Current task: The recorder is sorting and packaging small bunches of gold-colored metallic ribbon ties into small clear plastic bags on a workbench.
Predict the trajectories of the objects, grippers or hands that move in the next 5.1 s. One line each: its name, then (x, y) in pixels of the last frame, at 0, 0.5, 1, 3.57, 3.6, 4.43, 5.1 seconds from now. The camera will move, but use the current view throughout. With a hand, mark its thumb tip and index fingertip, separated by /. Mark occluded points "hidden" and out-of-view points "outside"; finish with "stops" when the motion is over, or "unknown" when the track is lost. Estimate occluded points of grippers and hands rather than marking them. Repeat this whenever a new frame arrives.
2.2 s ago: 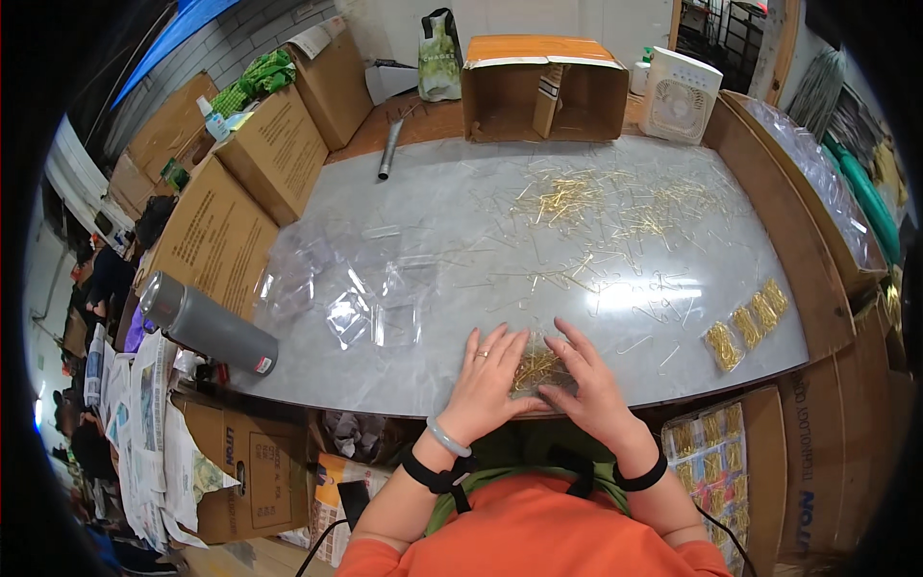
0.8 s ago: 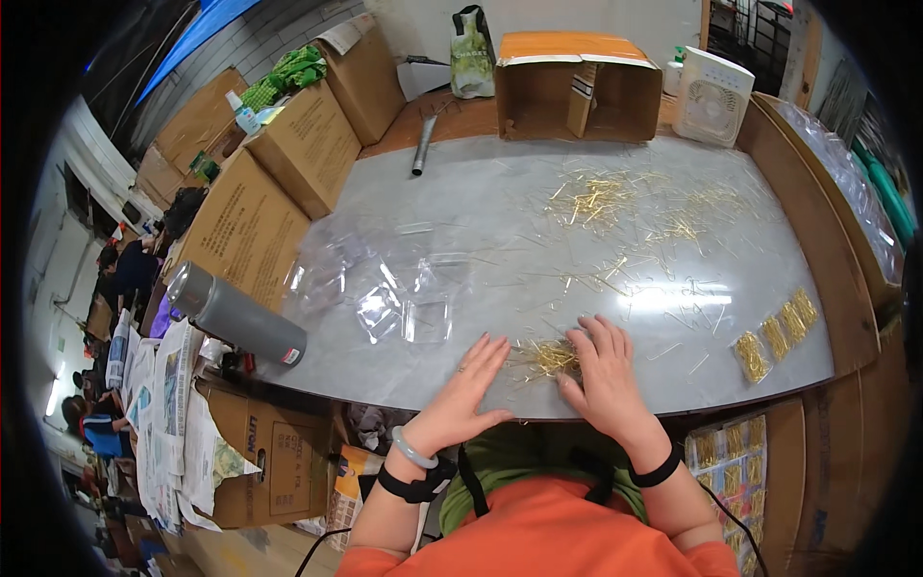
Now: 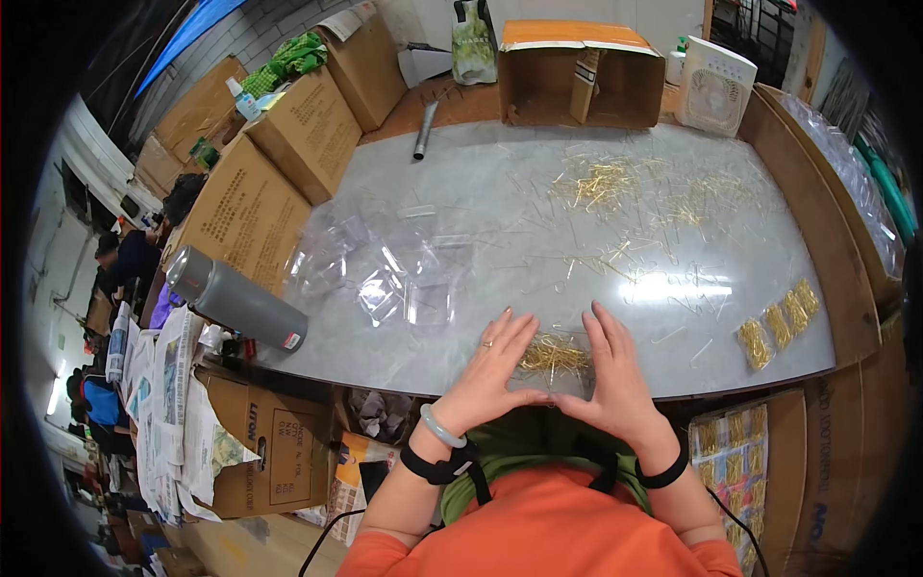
bunch of gold metallic ties: (552, 355) (571, 351) (557, 356) (566, 345) (566, 344) (565, 350) (548, 357)
left hand: (540, 393)/(536, 320) (551, 380)/(558, 322) (556, 382)/(550, 323) (556, 366)/(557, 316) (555, 367)/(555, 317) (554, 369)/(559, 312) (544, 374)/(543, 320)
right hand: (560, 388)/(586, 315) (587, 372)/(599, 322) (572, 363)/(576, 331) (592, 363)/(604, 311) (596, 364)/(608, 313) (577, 368)/(577, 322) (570, 375)/(566, 340)

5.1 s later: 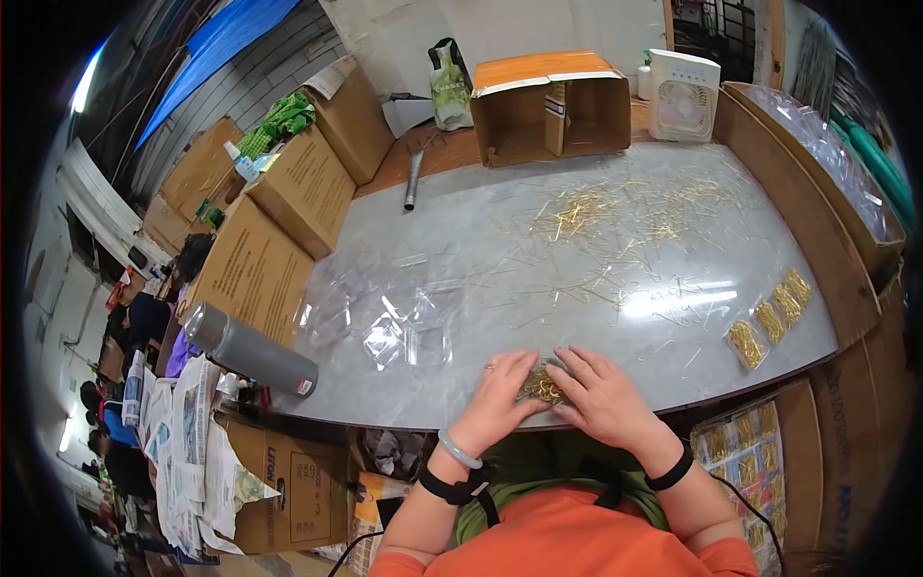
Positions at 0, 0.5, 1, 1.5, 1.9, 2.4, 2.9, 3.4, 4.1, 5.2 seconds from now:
bunch of gold metallic ties: (542, 385) (541, 377) (546, 378) (565, 385) (566, 383) (565, 383) (559, 384) (556, 390) (558, 384) (564, 368)
small clear plastic packet: (428, 346) (428, 346) (428, 346) (428, 346) (428, 346) (428, 346) (428, 346) (428, 346) (428, 346) (505, 444)
left hand: (541, 401)/(535, 351) (523, 397)/(519, 346) (536, 391)/(536, 352) (551, 397)/(553, 338) (559, 389)/(552, 339) (572, 393)/(564, 349) (570, 406)/(568, 367) (562, 398)/(556, 352) (558, 389)/(552, 341) (482, 430)/(480, 440)
right hand: (564, 400)/(556, 368) (559, 389)/(558, 345) (562, 390)/(560, 353) (575, 394)/(564, 356) (614, 384)/(608, 362) (613, 354)/(603, 333) (596, 387)/(596, 355) (574, 395)/(567, 353) (572, 392)/(563, 356) (544, 430)/(529, 415)

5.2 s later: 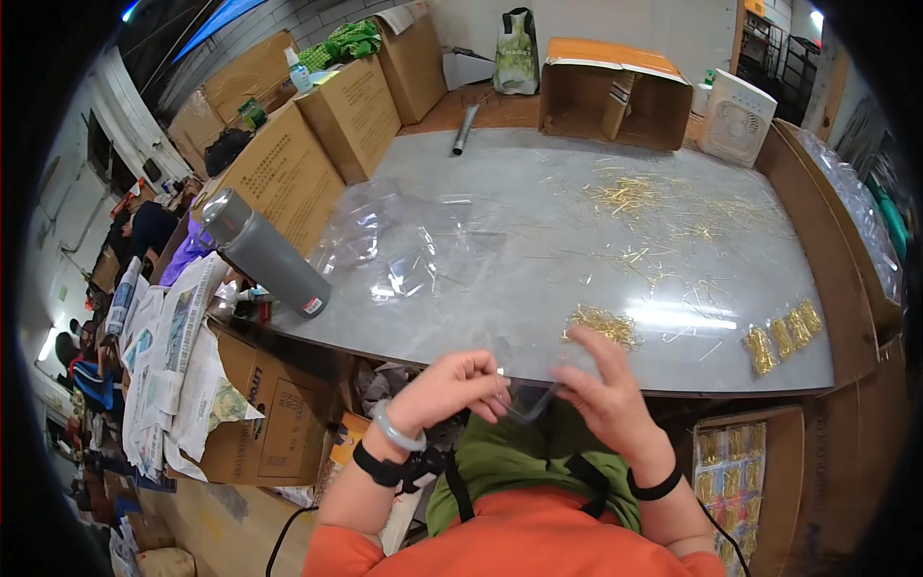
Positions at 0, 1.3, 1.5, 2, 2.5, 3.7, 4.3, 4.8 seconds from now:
bunch of gold metallic ties: (601, 326) (515, 433) (534, 399) (575, 338) (596, 336) stops
small clear plastic packet: (528, 395) (520, 431) (536, 400) (576, 347) (595, 347) stops
left hand: (503, 379)/(497, 389) (489, 401)/(531, 406) (501, 365)/(548, 371) (574, 383)/(565, 317) (583, 380)/(580, 313) (592, 372)/(593, 323) (590, 371)/(591, 330) (587, 373)/(590, 332)
right hand: (568, 388)/(559, 367) (542, 446)/(529, 421) (555, 407)/(549, 381) (594, 358)/(593, 338) (604, 375)/(610, 319) (625, 357)/(632, 335) (630, 342)/(635, 320) (618, 358)/(620, 355)

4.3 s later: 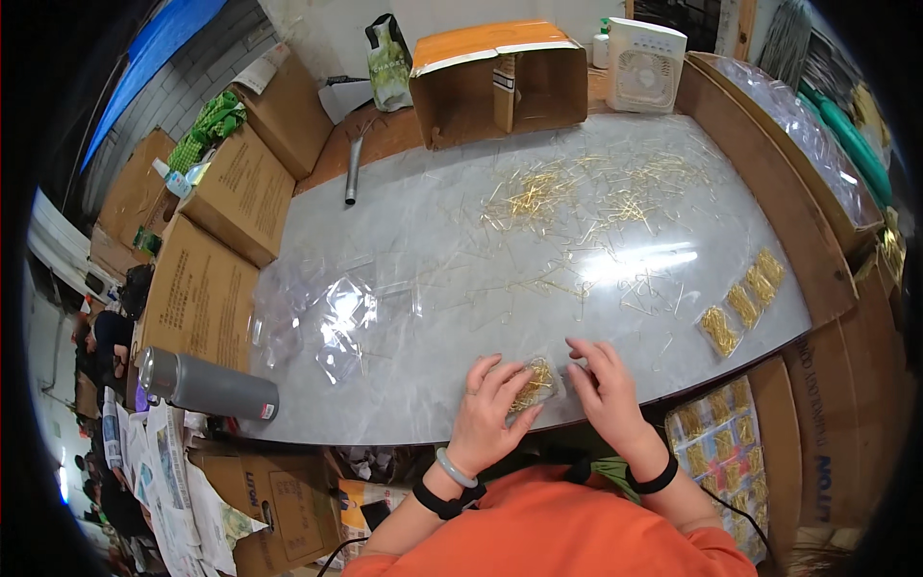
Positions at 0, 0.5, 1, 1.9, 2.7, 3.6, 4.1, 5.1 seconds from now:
right hand: (571, 369)/(571, 345) (562, 391)/(564, 385) (554, 385)/(553, 388) (560, 393)/(565, 383) (553, 410)/(560, 400) (556, 390)/(562, 382) (563, 385)/(567, 384) (546, 397)/(547, 388)

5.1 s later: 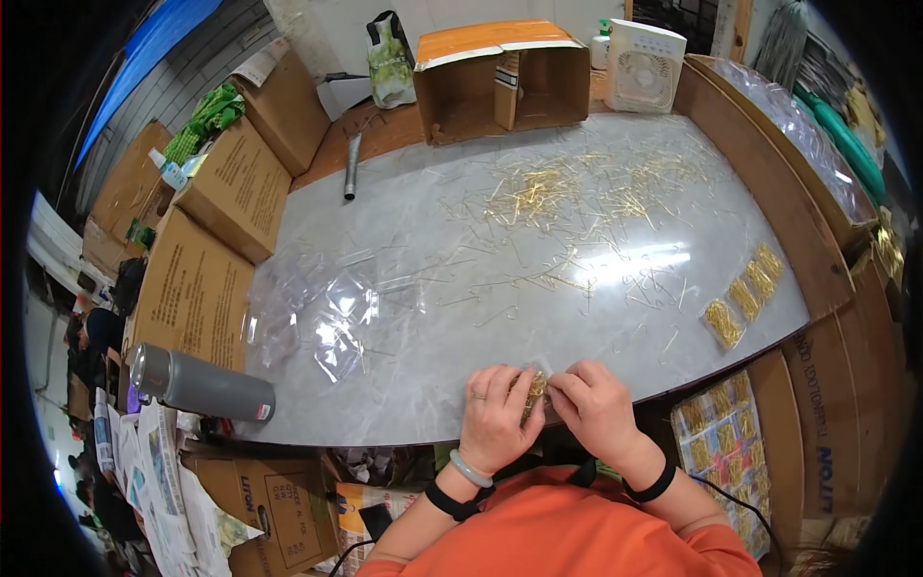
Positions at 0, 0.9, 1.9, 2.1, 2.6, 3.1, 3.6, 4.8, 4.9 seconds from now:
left hand: (535, 401)/(530, 371) (556, 416)/(524, 376) (536, 407)/(510, 362) (538, 409)/(515, 357) (541, 406)/(476, 344) (547, 407)/(488, 340) (543, 405)/(524, 353) (544, 411)/(522, 364) (543, 411)/(522, 365)
right hand: (554, 391)/(556, 382) (553, 374)/(552, 362) (543, 388)/(539, 377) (541, 391)/(535, 379) (519, 382)/(501, 356) (552, 352)/(550, 343) (568, 384)/(564, 354) stops

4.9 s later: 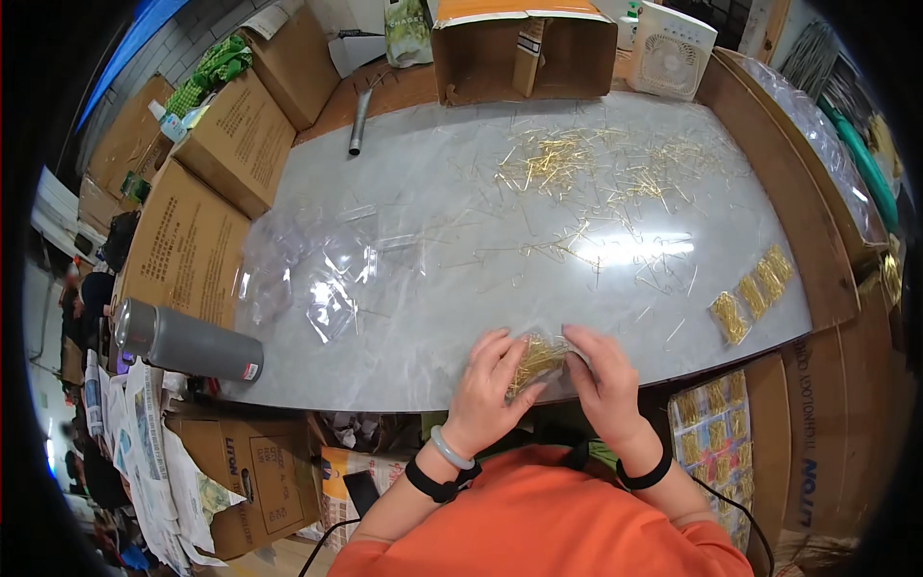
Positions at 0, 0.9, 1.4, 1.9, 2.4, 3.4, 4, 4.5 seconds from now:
left hand: (541, 387)/(523, 337) (537, 393)/(523, 337) (531, 384)/(513, 326) (532, 387)/(524, 332) (528, 386)/(524, 337) (534, 382)/(517, 333) (520, 378)/(513, 331) (519, 377)/(504, 331)
right hand: (569, 354)/(567, 327) (567, 348)/(567, 339) (563, 385)/(568, 372) (567, 368)/(569, 356) (576, 363)/(579, 357) (562, 351)/(567, 344) (545, 369)/(552, 341) (553, 350)/(554, 332)

